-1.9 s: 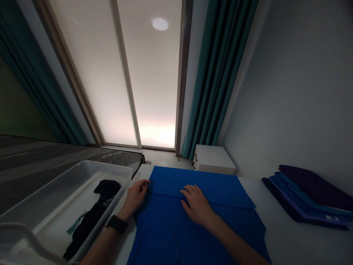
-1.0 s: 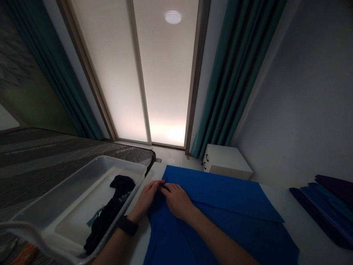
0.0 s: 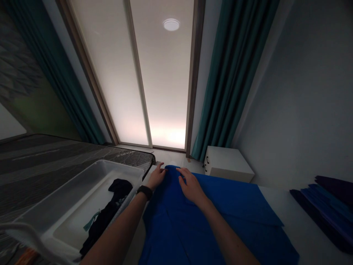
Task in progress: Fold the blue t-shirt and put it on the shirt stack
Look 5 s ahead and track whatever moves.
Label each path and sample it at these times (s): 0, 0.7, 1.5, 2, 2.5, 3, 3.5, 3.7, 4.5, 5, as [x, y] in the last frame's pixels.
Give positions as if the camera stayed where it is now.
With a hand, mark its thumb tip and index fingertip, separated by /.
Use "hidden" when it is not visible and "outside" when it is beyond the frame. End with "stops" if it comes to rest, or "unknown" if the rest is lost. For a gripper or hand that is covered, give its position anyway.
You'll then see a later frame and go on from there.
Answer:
left hand: [165, 172]/[165, 164] [166, 168]/[165, 166] [165, 168]/[165, 168] [164, 168]/[165, 168] [165, 166]/[165, 167] [164, 167]/[165, 167] [175, 178]/[173, 170] [174, 178]/[171, 169] [182, 180]/[180, 171] [177, 180]/[174, 169]
right hand: [180, 176]/[174, 168] [164, 201]/[155, 193] [158, 210]/[153, 198] [163, 206]/[160, 191] [178, 205]/[176, 190] [204, 206]/[202, 190] unknown

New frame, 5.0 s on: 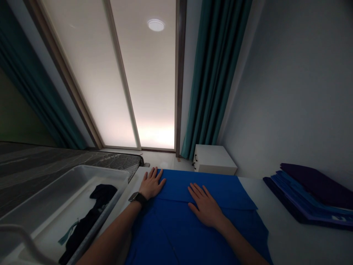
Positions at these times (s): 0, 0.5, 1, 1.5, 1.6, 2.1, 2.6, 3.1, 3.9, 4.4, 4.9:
blue t-shirt: [197, 220] [198, 221] [194, 221] [192, 220] [193, 220] [194, 219] [195, 220] [194, 220] [195, 220] [191, 218] [191, 215]
right hand: [189, 203]/[188, 187] [189, 202]/[188, 187] [196, 189]/[196, 179] [236, 179]/[238, 178] [237, 178]/[239, 179] [239, 177]/[239, 180] [239, 180]/[239, 179] [242, 188]/[241, 183] [246, 195]/[242, 188] [247, 195]/[243, 189] [252, 196]/[247, 189]

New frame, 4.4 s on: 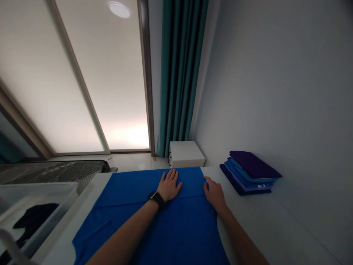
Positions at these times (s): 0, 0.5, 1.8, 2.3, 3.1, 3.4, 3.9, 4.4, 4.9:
blue t-shirt: [156, 218] [155, 215] [156, 210] [156, 211] [156, 211] [156, 213] [155, 215] [155, 215] [155, 218]
left hand: [182, 182]/[179, 172] [196, 176]/[199, 170] [197, 166]/[200, 169] [197, 166]/[199, 168] [200, 169]/[199, 170] [207, 192]/[202, 185] [191, 187]/[196, 186] [190, 193]/[191, 187] [167, 188]/[171, 177]
right hand: [206, 183]/[203, 179] [209, 184]/[206, 178] [205, 187]/[201, 186] [210, 186]/[206, 185] [209, 188]/[206, 185] [210, 182]/[209, 182] [210, 187]/[207, 185] [212, 187]/[208, 186] [197, 180]/[193, 174]

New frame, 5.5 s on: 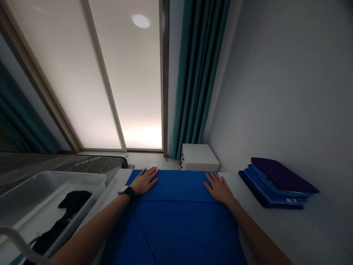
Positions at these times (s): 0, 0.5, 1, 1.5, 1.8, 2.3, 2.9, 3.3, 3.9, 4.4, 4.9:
left hand: [158, 179]/[160, 169] [153, 177]/[154, 169] [156, 186]/[158, 175] [146, 182]/[145, 172] [145, 183]/[144, 173] [134, 171]/[139, 169] [137, 170]/[137, 168] [137, 170]/[136, 171] [143, 179]/[142, 178] [144, 178]/[143, 178] [139, 172]/[138, 173]

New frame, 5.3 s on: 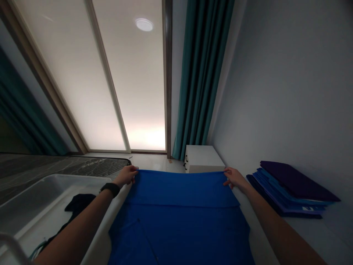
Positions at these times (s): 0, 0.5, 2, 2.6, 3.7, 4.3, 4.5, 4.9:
blue t-shirt: [181, 219] [181, 216] outside outside outside [181, 264] [182, 263] [186, 248]
left hand: [139, 172]/[139, 172] [143, 169]/[140, 168] [113, 218]/[114, 223] [119, 222]/[122, 219] [116, 226]/[121, 224] [127, 234]/[129, 224] [129, 232]/[131, 224] [137, 214]/[138, 211]
right hand: [223, 172]/[223, 172] [224, 169]/[223, 167] [256, 223]/[251, 228] [255, 237]/[247, 232] [251, 239]/[247, 241] [208, 245]/[209, 217] [209, 246]/[210, 217] [208, 224]/[209, 202]

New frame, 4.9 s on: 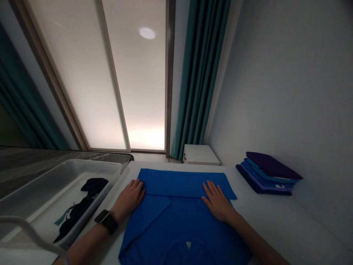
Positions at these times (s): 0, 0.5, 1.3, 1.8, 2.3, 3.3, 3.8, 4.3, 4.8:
blue t-shirt: [184, 214] [185, 211] [183, 208] [184, 204] [187, 203] [185, 203] [186, 203] stops
left hand: [144, 189]/[145, 189] [145, 187]/[147, 183] [135, 176]/[142, 176] [136, 180]/[140, 178] [143, 171]/[144, 164] [141, 169]/[145, 168] stops
right hand: [202, 197]/[204, 184] [202, 193]/[203, 180] [141, 184]/[144, 179] [155, 164]/[155, 169] [153, 163]/[153, 167] [138, 187]/[140, 188] [136, 190]/[138, 190] [143, 187]/[142, 188] [137, 202]/[133, 192]

